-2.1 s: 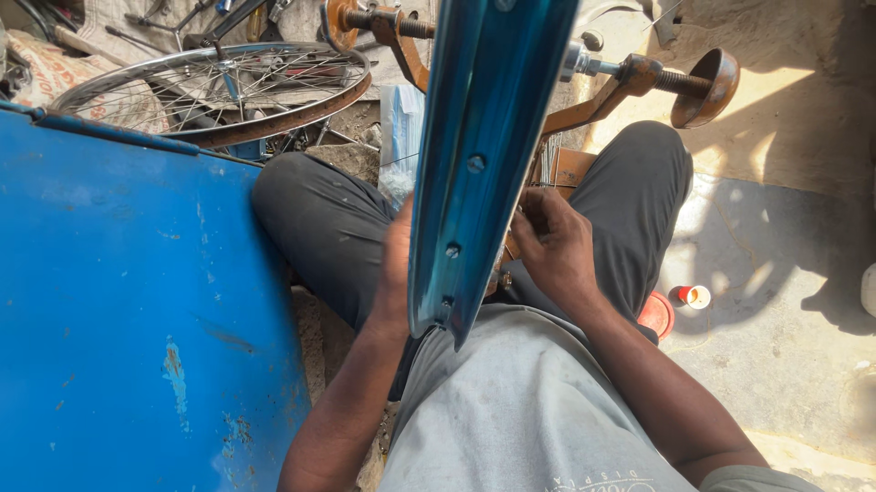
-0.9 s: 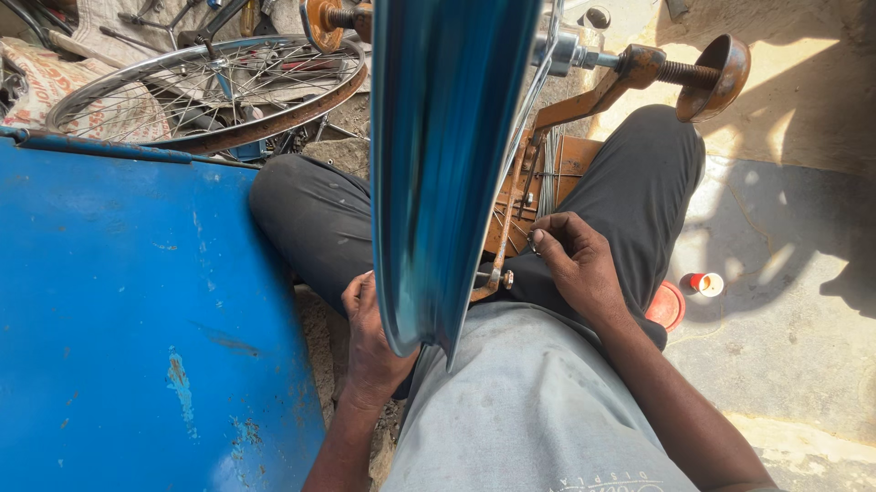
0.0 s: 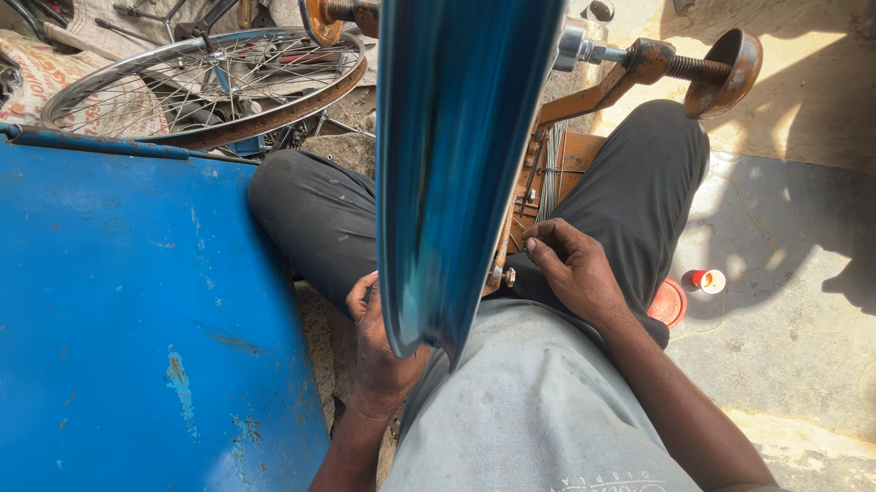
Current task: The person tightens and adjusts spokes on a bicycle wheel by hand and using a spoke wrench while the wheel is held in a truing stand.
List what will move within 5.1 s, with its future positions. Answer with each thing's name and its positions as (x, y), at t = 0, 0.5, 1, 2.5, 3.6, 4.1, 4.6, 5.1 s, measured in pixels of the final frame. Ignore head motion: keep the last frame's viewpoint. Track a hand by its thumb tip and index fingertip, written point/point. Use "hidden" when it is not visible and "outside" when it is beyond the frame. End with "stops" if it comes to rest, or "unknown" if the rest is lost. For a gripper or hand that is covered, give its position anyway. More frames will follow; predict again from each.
blue-rimmed bicycle wheel: (457, 164) (462, 168) (437, 166) (450, 165) (445, 163) (451, 170) stops
round metal spoke wrench: (527, 243) (525, 245) (479, 237) (475, 278) (473, 277) (476, 274) (474, 273) (473, 284)
left hand: (441, 311)/(431, 307) (448, 346)/(419, 340) (435, 289)/(433, 257) (442, 268)/(460, 228) (436, 234)/(453, 226) (464, 284)/(460, 234) (460, 272)/(466, 224) (460, 292)/(443, 215)
right hand: (532, 244)/(528, 240) (528, 247)/(527, 243) (478, 236)/(475, 219) (471, 295)/(456, 257) (471, 281)/(480, 270) (471, 268)/(470, 260) (475, 275)/(454, 268) (471, 292)/(463, 223)

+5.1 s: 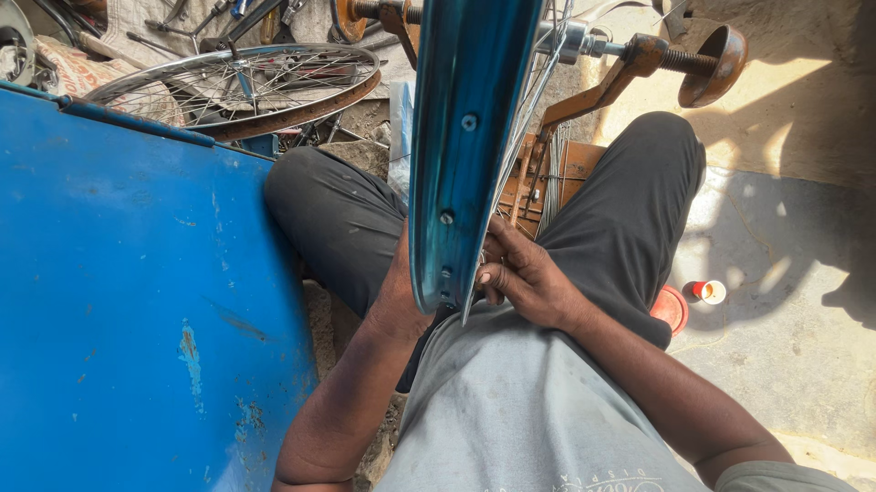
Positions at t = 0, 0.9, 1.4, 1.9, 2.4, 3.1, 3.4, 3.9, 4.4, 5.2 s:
blue-rimmed bicycle wheel: (465, 153) (469, 154) (482, 142) (449, 155) (435, 158) (447, 160) (450, 162) (453, 162) (449, 164) (445, 158)
round metal spoke wrench: (483, 264) (487, 263) (559, 214) (564, 223) hidden hidden hidden hidden hidden (495, 231)
left hand: (474, 260)/(459, 195) (482, 258)/(470, 216) (335, 356)/(427, 149) (373, 235)/(373, 216) (379, 228)/(397, 226) (441, 311)/(426, 285) (452, 310)/(429, 282) (449, 292)/(444, 281) (452, 297)/(450, 283) (437, 267)/(429, 234)
right hand: (482, 270)/(475, 207) (489, 264)/(484, 251) (570, 221)/(570, 194) (571, 218)/(561, 210) (525, 269)/(527, 255) (525, 261)/(520, 268) (522, 267)/(522, 270) (524, 265)/(518, 275) (521, 269)/(520, 262) (503, 234)/(492, 219)

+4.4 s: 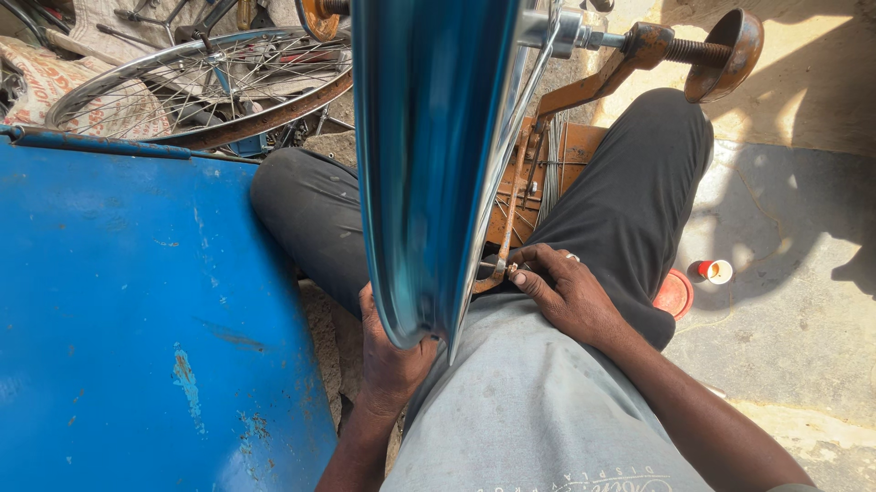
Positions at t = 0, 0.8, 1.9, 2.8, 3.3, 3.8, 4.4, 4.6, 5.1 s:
blue-rimmed bicycle wheel: (433, 171) (427, 166) (432, 164) (442, 159) (441, 163) (435, 160) (451, 162) (447, 165) (467, 168)
round metal spoke wrench: hidden (485, 240) (481, 248) (489, 234) (488, 244) (486, 254) (490, 232) (502, 224) hidden
left hand: (445, 310)/(440, 299) (425, 285)/(416, 249) (425, 241)/(431, 231) (460, 283)/(438, 247) (449, 248)/(452, 226) (450, 229)/(464, 218) (450, 235)/(462, 229) (447, 257)/(454, 246) (457, 252)/(436, 228)
right hand: (515, 277)/(516, 265) (493, 244)/(482, 226) (479, 246)/(472, 246) (493, 235)/(489, 221) (479, 236)/(477, 228) (485, 256)/(489, 246) (495, 235)/(501, 230) (502, 218)/(499, 208) (487, 233)/(478, 225)

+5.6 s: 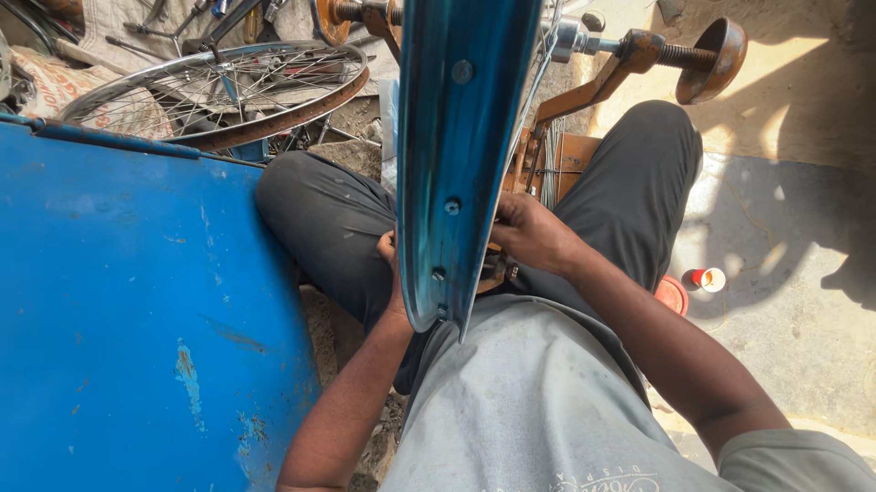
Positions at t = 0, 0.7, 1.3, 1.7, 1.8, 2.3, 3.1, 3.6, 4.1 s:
blue-rimmed bicycle wheel: (458, 161) (448, 163) (434, 158) (441, 147) (429, 148) (413, 159) (433, 166) (439, 164) (448, 162)
round metal spoke wrench: hidden hidden (523, 207) (542, 198) (548, 200) (555, 205) hidden hidden hidden
left hand: (450, 253)/(432, 221) (436, 205)/(460, 211) (454, 225)/(435, 175) (348, 293)/(410, 183) (378, 268)/(423, 201) (397, 285)/(378, 253) (436, 291)/(422, 275) (443, 307)/(425, 297) (435, 300)/(437, 290)
right hand: (474, 224)/(464, 220) (488, 232)/(482, 213) (529, 206)/(519, 194) (557, 208)/(553, 178) (558, 205)/(555, 183) (563, 206)/(556, 191) (512, 264)/(512, 252) (511, 269)/(512, 258) (516, 262)/(511, 262)

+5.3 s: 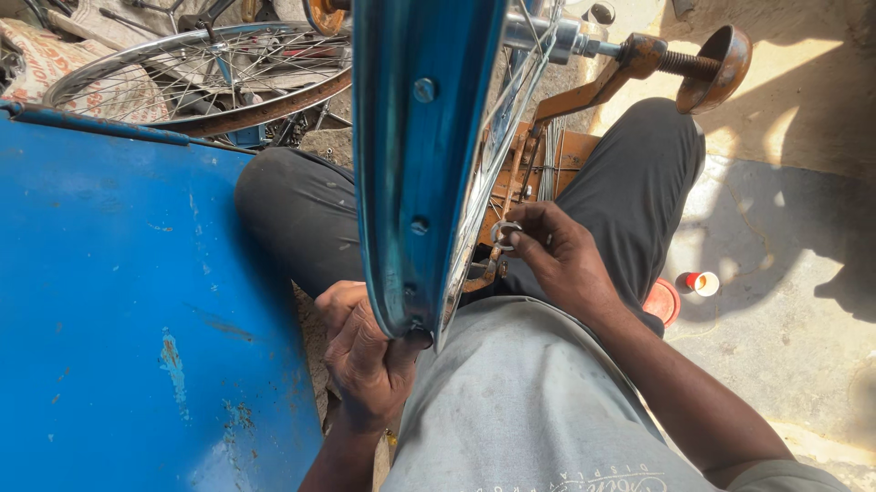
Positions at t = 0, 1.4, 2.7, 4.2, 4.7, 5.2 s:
blue-rimmed bicycle wheel: (423, 164) (453, 164) (454, 162) (448, 163) (443, 160) (454, 160)
left hand: (440, 336)/(418, 305) (436, 230)/(424, 213) (444, 257)/(431, 230) (457, 270)/(437, 234) (449, 274)/(433, 249) (454, 275)/(434, 236)
right hand: (517, 239)/(510, 221) (467, 233)/(462, 220) (467, 246)/(467, 216) (466, 229)/(470, 214) (465, 249)/(470, 225) (471, 236)/(461, 224)

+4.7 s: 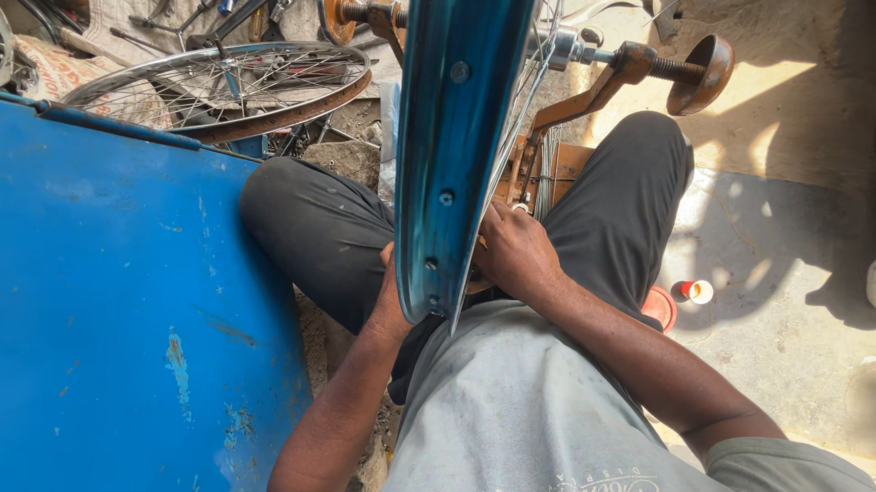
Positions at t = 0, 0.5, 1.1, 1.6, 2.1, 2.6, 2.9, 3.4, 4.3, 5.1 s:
blue-rimmed bicycle wheel: (453, 157) (464, 156) (446, 158) (459, 159) (472, 160) (459, 160) (455, 162) (456, 155) (430, 153) (433, 155)
round metal spoke wrench: hidden hidden (502, 208) hidden hidden hidden (511, 193) (532, 200) (548, 226) (546, 229)
left hand: (456, 268)/(441, 244) (461, 269)/(442, 231) (460, 274)/(459, 258) (464, 269)/(453, 259) (468, 272)/(458, 268) (463, 276)/(450, 269) (419, 234)/(428, 208) (366, 320)/(431, 247) (437, 292)/(430, 274) (443, 291)/(436, 276)
right hand: (473, 244)/(478, 220) (479, 230)/(469, 219) (506, 208)/(500, 199) (479, 211)/(485, 196) (483, 227)/(484, 215) (481, 209)/(476, 200) (507, 200)/(504, 184) (539, 194)/(534, 186) (555, 216)/(547, 213) (552, 217)/(544, 216)

